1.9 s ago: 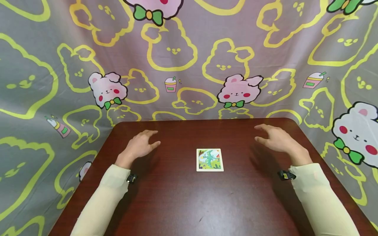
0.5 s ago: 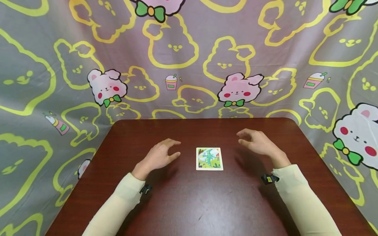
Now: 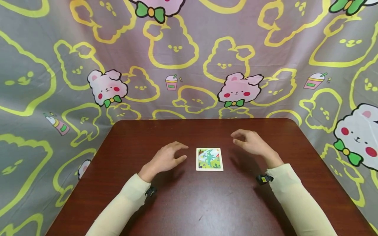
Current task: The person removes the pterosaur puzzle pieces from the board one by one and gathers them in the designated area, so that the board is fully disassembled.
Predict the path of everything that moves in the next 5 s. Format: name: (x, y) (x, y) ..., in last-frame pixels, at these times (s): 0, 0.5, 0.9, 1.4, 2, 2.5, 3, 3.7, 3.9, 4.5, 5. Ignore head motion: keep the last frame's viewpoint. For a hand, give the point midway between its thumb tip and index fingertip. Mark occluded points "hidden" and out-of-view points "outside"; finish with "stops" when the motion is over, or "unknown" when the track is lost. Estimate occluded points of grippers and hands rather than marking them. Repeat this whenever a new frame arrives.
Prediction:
left hand: (187, 153) (192, 158) (195, 161) (198, 166) (200, 170) stops
right hand: (233, 139) (225, 141) (220, 142) (215, 145) (210, 147) (206, 149) (204, 149) stops

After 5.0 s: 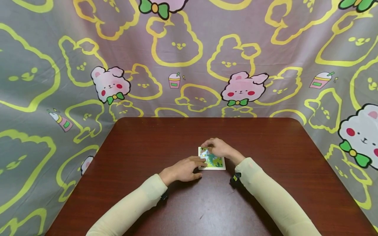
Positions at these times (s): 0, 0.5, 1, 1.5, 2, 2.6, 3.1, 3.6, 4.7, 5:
brown and green corner puzzle piece: (203, 151) (203, 151) (203, 151) (203, 150) (203, 150) (204, 150) (204, 150) (204, 150) (210, 148) (213, 148)
right hand: (205, 148) (205, 148) (205, 148) (205, 148) (205, 148) (205, 148) (204, 148) (203, 149) (210, 146) (213, 146)

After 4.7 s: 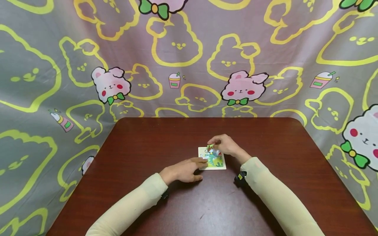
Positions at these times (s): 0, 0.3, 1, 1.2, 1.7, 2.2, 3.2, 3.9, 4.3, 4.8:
brown and green corner puzzle piece: (210, 148) (213, 148) (223, 147) (226, 148) (229, 149) (230, 149) (229, 151) hidden hidden hidden
right hand: (211, 146) (214, 146) (224, 145) (227, 145) (230, 147) (231, 147) (222, 147) (214, 148) stops

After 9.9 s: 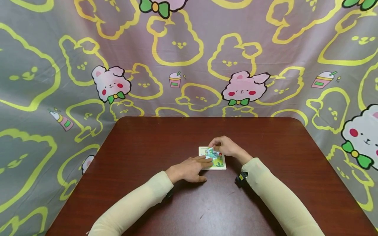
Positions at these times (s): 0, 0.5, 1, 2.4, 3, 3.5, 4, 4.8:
teal and white puzzle piece: (210, 150) (210, 150) (210, 150) (212, 146) (216, 147) (225, 146) (232, 147) (240, 149)
right hand: (212, 148) (212, 148) (211, 148) (214, 143) (218, 144) (226, 144) (234, 144) (242, 146)

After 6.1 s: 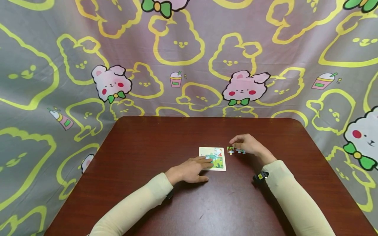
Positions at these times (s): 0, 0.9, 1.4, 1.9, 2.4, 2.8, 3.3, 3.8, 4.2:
white and pale blue puzzle piece: (216, 151) (216, 151) (216, 151) (216, 151) (216, 151) (216, 151) (217, 150) (222, 147) (227, 148)
right hand: (232, 145) (221, 149) (219, 149) (219, 148) (218, 149) (218, 149) (218, 149) (223, 145) (228, 145)

